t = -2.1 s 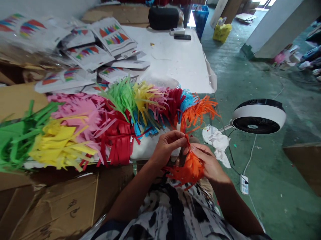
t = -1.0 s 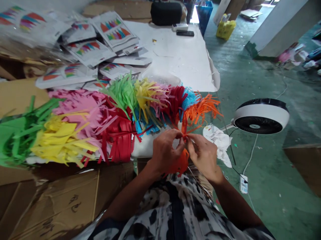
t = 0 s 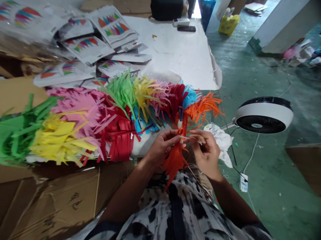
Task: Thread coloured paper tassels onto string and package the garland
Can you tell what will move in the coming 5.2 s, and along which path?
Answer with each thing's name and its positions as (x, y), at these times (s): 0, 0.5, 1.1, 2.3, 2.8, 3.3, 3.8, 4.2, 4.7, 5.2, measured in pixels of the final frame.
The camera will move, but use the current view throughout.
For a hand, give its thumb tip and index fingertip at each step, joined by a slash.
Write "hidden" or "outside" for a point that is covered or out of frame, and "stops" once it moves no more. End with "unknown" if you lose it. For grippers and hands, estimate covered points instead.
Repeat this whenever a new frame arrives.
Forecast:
orange paper tassel: (175, 161) (177, 159) (176, 159) (174, 142) (173, 138) (173, 140) (173, 140) (173, 142) (171, 142) (171, 140)
blue paper tassel: hidden hidden hidden hidden (206, 102) (196, 115) (194, 116) (190, 118) (192, 119) (189, 123)
white string: (186, 138) (187, 136) (190, 137) (194, 125) (208, 155) (207, 145) (202, 144) (200, 143) (198, 144) (194, 119)
left hand: (182, 137)/(180, 135) (185, 138)/(182, 138) (189, 137)/(186, 136) (183, 117)/(181, 113) (192, 107)/(193, 106) (197, 111)/(192, 110) (194, 111)/(189, 112) (190, 113)/(187, 113) (191, 119)/(189, 115) (192, 117)/(187, 114)
right hand: (192, 139)/(191, 133) (188, 138)/(189, 131) (191, 138)/(187, 133) (194, 126)/(194, 129) (195, 115)/(191, 114) (192, 123)/(194, 124) (191, 123)/(192, 123) (190, 123)/(191, 123) (189, 124)/(190, 124) (194, 121)/(194, 123)

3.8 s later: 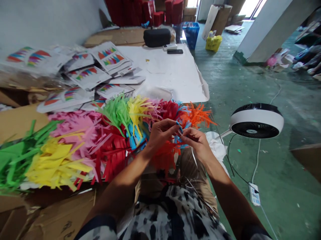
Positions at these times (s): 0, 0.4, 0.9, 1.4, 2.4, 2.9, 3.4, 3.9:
orange paper tassel: (166, 156) (165, 158) (163, 158) (163, 156) (164, 157) (163, 159) (165, 162) (171, 166)
blue paper tassel: (183, 130) (180, 132) (181, 134) (179, 137) (180, 139) (182, 148) (180, 147) (187, 149)
white string: (194, 157) (191, 157) (190, 158) (183, 133) (183, 132) (184, 133) (181, 130) (198, 140)
left hand: (181, 126)/(178, 127) (179, 128)/(177, 128) (179, 134)/(178, 130) (180, 132)/(176, 129) (184, 133)/(182, 135) (183, 131)/(181, 133) (175, 126)/(174, 129) (187, 150)/(190, 144)
right hand: (180, 137)/(182, 137) (180, 137)/(182, 137) (179, 139)/(181, 138) (184, 135)/(184, 137) (185, 135)/(186, 137) (184, 135)/(185, 137) (184, 137)/(181, 131) (196, 133)/(194, 136)

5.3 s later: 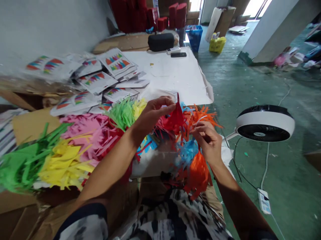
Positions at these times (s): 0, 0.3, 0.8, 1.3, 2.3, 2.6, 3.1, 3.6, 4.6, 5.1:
orange paper tassel: (197, 175) (196, 175) (195, 176) (192, 174) (182, 175) (183, 176) stops
blue paper tassel: (187, 154) (184, 158) (179, 162) (183, 152) (180, 154) (180, 155) (179, 155) (178, 157) (180, 155) (180, 157)
red paper tassel: (175, 119) (181, 137) (177, 142) (176, 142) (177, 142) (178, 142) (178, 141) stops
white string: (199, 129) (193, 125) (187, 127) (191, 130) (186, 130) (186, 130) (188, 128) (176, 134) (179, 131) (179, 134)
left hand: (176, 106)/(174, 110) (187, 126)/(184, 127) (182, 126)/(183, 126) (186, 135)/(186, 134) (182, 134)/(183, 133) (182, 134)/(183, 134) (181, 131)/(179, 131) (175, 130)/(173, 128) (172, 129)/(170, 129) (183, 138)/(176, 139)
right hand: (194, 131)/(193, 135) (188, 133)/(188, 137) (180, 138)/(181, 141) (186, 132)/(184, 131) (183, 132)/(182, 132) (183, 132)/(182, 133) (183, 132)/(182, 132) (183, 139)/(180, 138) (187, 137)/(184, 136) (184, 137)/(183, 137)

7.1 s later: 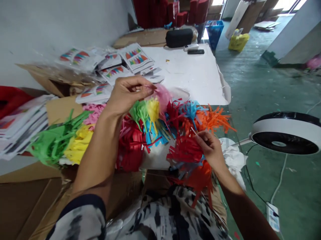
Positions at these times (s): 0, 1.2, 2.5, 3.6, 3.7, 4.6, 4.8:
orange paper tassel: (200, 179) (199, 178) (199, 176) (197, 177) (198, 178) (195, 176) (193, 175)
blue paper tassel: (192, 167) (194, 161) (193, 160) (192, 160) (192, 161) (190, 160) (189, 157)
red paper tassel: (186, 149) (179, 163) (185, 158) (183, 159) (184, 157) (182, 155) (180, 157)
pink paper tassel: (162, 98) (180, 148) (178, 148) (183, 150) (184, 150) (175, 145) (172, 149)
yellow paper tassel: hidden hidden hidden hidden hidden (155, 110) (173, 128)
white string: (195, 132) (189, 130) (186, 132) (189, 131) (190, 131) (185, 128) (181, 130)
left hand: (156, 93)/(155, 90) (185, 128)/(186, 127) (181, 126)/(181, 125) (189, 135)/(189, 134) (190, 136)/(189, 136) (161, 116)/(161, 114) (178, 121)/(176, 120)
right hand: (195, 136)/(196, 141) (189, 130)/(191, 135) (187, 136)/(186, 138) (188, 133)/(189, 133) (191, 131)/(191, 133) (187, 131)/(188, 131) (181, 134)/(181, 135)

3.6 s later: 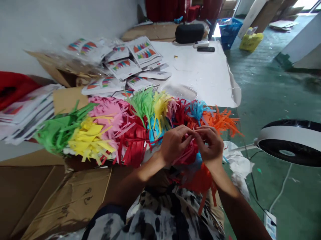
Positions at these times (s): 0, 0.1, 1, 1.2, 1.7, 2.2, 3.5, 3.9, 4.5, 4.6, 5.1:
blue paper tassel: (196, 162) (196, 163) (195, 162) (194, 159) (194, 162) (194, 164) (194, 165) (192, 167) stops
pink paper tassel: (187, 151) (188, 150) (179, 145) (177, 149) (175, 154) stops
yellow paper tassel: hidden hidden (161, 108) (179, 128) (182, 141) (184, 144) (186, 141) (182, 143) (184, 142) (184, 142) (185, 144)
white string: (195, 131) (196, 132) (191, 128) (188, 130) (190, 133) (190, 133) (188, 130) (189, 132) (193, 132) (193, 132) (190, 130)
left hand: (194, 135)/(195, 135) (196, 137)/(194, 137) (166, 114)/(167, 112) (186, 121)/(183, 120) (190, 127)/(187, 127) (189, 129)/(190, 130) (188, 131)/(186, 130) (190, 133)/(186, 132) (192, 134)/(189, 132) (192, 135)/(189, 131) (190, 129)/(189, 130)
right hand: (194, 134)/(195, 134) (198, 132)/(197, 134) (193, 131)/(194, 131) (187, 135)/(187, 136) (190, 134)/(190, 136) (191, 138)/(192, 138) (192, 134)/(192, 137) (192, 134)/(190, 135) (193, 133)/(192, 136) stops

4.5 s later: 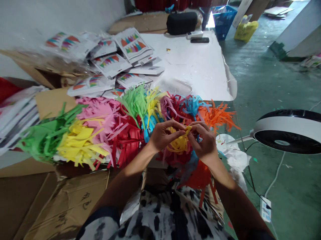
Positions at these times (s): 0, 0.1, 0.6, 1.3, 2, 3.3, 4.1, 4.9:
orange paper tassel: (199, 177) (199, 177) (200, 177) (200, 176) (198, 180) (203, 184) (201, 182) (202, 181)
blue paper tassel: (190, 167) (190, 167) (189, 167) (192, 161) (199, 158) (196, 166) (193, 167) (193, 169)
red paper tassel: (179, 159) (179, 159) (180, 160) (180, 159) (189, 162) (186, 165) stops
pink paper tassel: (170, 154) (170, 154) (170, 155) (179, 152) (188, 138) hidden hidden hidden
yellow paper tassel: (180, 141) (180, 141) (181, 143) (185, 138) (195, 145) (171, 159) stops
white string: (189, 130) (189, 130) (186, 128) (191, 128) (235, 128) (188, 130) (184, 127) (185, 129)
left hand: (187, 133)/(184, 130) (188, 133)/(184, 129) (185, 128)/(184, 128) (197, 139)/(191, 125) (197, 150)/(190, 151) (191, 132)/(188, 131) (182, 125)/(184, 123) (186, 130)/(179, 128)
right hand: (188, 131)/(188, 134) (188, 132)/(188, 134) (187, 132)/(188, 132) (193, 130)/(193, 130) (240, 128)/(241, 130) (190, 137)/(190, 138) (188, 135)/(188, 135) (187, 135)/(187, 135)

